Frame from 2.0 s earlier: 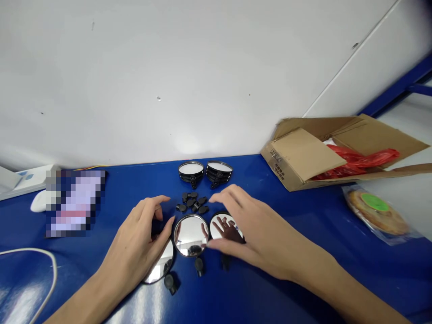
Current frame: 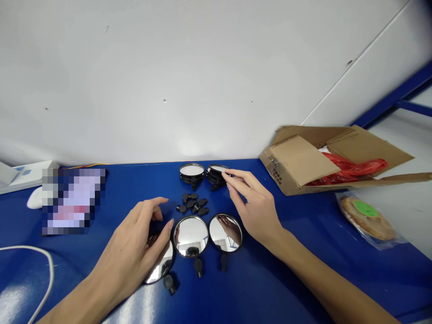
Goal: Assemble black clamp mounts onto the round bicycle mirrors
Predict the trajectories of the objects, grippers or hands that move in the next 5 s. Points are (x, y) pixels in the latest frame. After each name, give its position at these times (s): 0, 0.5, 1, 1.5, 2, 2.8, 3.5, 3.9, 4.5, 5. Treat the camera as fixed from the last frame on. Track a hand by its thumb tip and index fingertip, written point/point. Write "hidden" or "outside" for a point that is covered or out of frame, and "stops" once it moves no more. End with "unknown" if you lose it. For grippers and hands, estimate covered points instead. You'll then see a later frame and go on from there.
round black-rimmed bicycle mirror: (219, 169) (224, 169) (207, 176) (169, 214) (161, 213) (161, 216) (160, 217) (163, 221) (166, 231) (168, 233)
black plastic clamp mount: (202, 202) (202, 202) (202, 202) (202, 202) (202, 202) (202, 202) (206, 212) (208, 220) (204, 231) (204, 233)
left hand: (170, 222)/(168, 205) (169, 222)/(168, 204) (167, 227)/(170, 213) (171, 213)/(177, 212) (163, 206)/(160, 214) (165, 210)/(165, 212) (172, 211)/(167, 212) (180, 228)/(166, 212) (184, 237)/(162, 247) (184, 233)/(164, 248)
right hand: (233, 184)/(218, 173) (241, 177)/(230, 169) (234, 204)/(215, 194) (210, 243)/(194, 232) (217, 203)/(211, 203) (213, 208)/(200, 201) (215, 203)/(212, 205) (202, 227)/(205, 216) (199, 241)/(202, 232) (198, 241)/(202, 232)

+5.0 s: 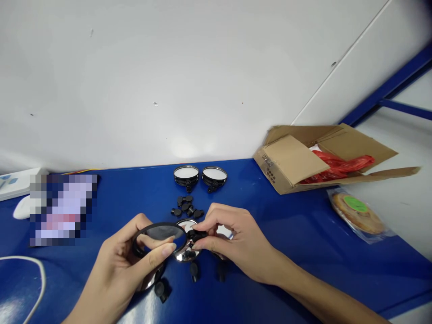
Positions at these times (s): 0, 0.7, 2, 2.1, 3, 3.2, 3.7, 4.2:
round black-rimmed bicycle mirror: (161, 238) (162, 235) (165, 237) (164, 237) (190, 258) (214, 233) (222, 239) (221, 237)
black plastic clamp mount: (197, 236) (194, 240) (196, 242) (195, 245) (195, 305) (217, 267) (222, 272) (222, 268)
left hand: (177, 237)/(157, 253) (180, 240)/(167, 236) (183, 232)/(176, 232) (181, 232)/(176, 230) (181, 247)/(171, 202) (161, 224)/(161, 201) (162, 234)/(161, 210) (170, 236)/(170, 214)
right hand: (192, 245)/(196, 236) (187, 250)/(186, 235) (193, 247)/(189, 239) (192, 253)/(190, 243) outside/(175, 242) (213, 291)/(196, 220) (219, 293)/(209, 233) (220, 289)/(209, 234)

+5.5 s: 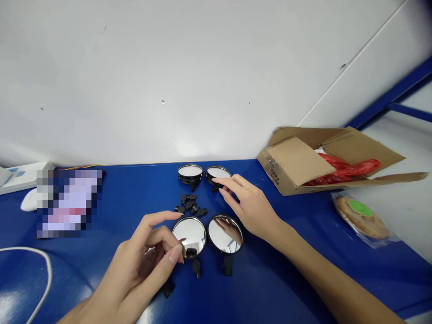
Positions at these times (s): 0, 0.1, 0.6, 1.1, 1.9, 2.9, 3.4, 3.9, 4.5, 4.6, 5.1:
round black-rimmed bicycle mirror: (218, 173) (218, 173) (221, 172) (173, 216) (159, 216) (169, 230) (171, 237) (171, 238) (171, 237) (172, 237) (183, 225)
black plastic clamp mount: (201, 212) (201, 212) (201, 212) (201, 212) hidden (203, 227) (204, 235) (204, 235) (203, 239) (203, 239) (210, 238)
left hand: (177, 237)/(181, 218) (178, 238)/(181, 218) (177, 237)/(180, 216) (180, 223)/(180, 225) (171, 213)/(170, 213) (187, 230)/(181, 239) (184, 240)/(182, 248) (188, 242)/(184, 251) (192, 236)/(186, 236) (192, 234)/(186, 236) (189, 245)/(174, 203)
right hand: (224, 188)/(213, 180) (223, 188)/(212, 181) (233, 182)/(219, 179) (204, 246)/(183, 248) (221, 197)/(212, 196) (200, 239)/(201, 225) (201, 243)/(201, 232) (198, 246)/(196, 234) (200, 245)/(194, 237) (200, 244)/(195, 237) (205, 239)/(207, 236)

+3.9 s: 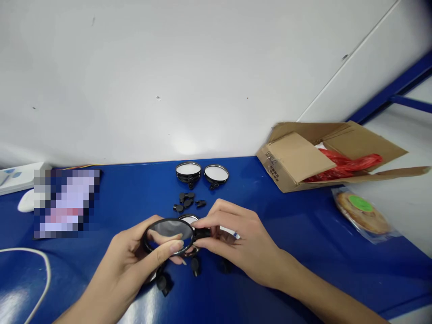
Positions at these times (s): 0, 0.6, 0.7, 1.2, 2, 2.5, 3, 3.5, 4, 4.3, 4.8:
round black-rimmed bicycle mirror: (169, 237) (169, 236) (169, 236) (181, 223) (185, 237) (188, 241) (193, 241) (189, 238) (187, 234) stops
black plastic clamp mount: (202, 233) (200, 237) (201, 237) (208, 236) (202, 271) (201, 280) (199, 278) (192, 270) (190, 266) stops
left hand: (185, 241)/(182, 250) (188, 235)/(184, 235) (188, 233)/(184, 235) (187, 243)/(171, 201) (190, 263)/(175, 200) (185, 272)/(173, 193) (164, 227)/(160, 197) (163, 221)/(161, 213) (164, 220)/(162, 214) (164, 220)/(163, 213) (166, 220)/(165, 211)
right hand: (195, 244)/(193, 232) (197, 243)/(192, 236) (198, 243)/(192, 235) (202, 237)/(205, 235) (200, 303)/(201, 227) (199, 308)/(181, 225) (199, 307)/(182, 218) (188, 295)/(179, 223) (193, 244)/(190, 218) (223, 192)/(214, 186) (223, 189)/(210, 182)

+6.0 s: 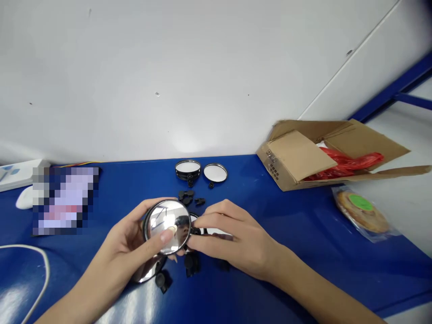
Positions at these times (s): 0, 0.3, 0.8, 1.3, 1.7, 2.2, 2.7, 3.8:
round black-rimmed bicycle mirror: (168, 227) (161, 217) (157, 218) (155, 226) (153, 227) (154, 239) (156, 242) (159, 228)
black plastic clamp mount: (199, 201) (199, 201) (203, 200) (214, 189) (201, 221) (193, 234) (193, 237) (195, 230)
left hand: (176, 223)/(172, 204) (174, 214)/(167, 209) (179, 237)/(162, 191) (182, 238)/(160, 198) (180, 239)/(161, 197) (181, 251)/(157, 215) (184, 250)/(157, 220) (184, 242)/(159, 195)
right hand: (203, 237)/(187, 245) (213, 203)/(200, 201) (210, 203)/(203, 206) (217, 195)/(211, 188) (199, 223)/(192, 221) (196, 234)/(192, 231) (191, 241)/(189, 237) (194, 240)/(188, 229)

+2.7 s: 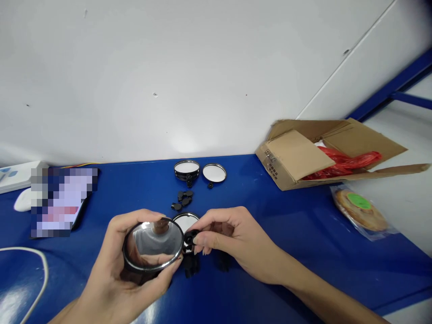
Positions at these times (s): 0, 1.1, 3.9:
round black-rimmed bicycle mirror: (154, 244) (159, 229) (143, 258)
black plastic clamp mount: (192, 238) (194, 231) (157, 286)
left hand: (183, 251)/(156, 221) (183, 243)/(157, 196) (133, 277)/(168, 217)
right hand: (190, 242)/(188, 238) (193, 241)/(187, 229) (199, 234)/(191, 228)

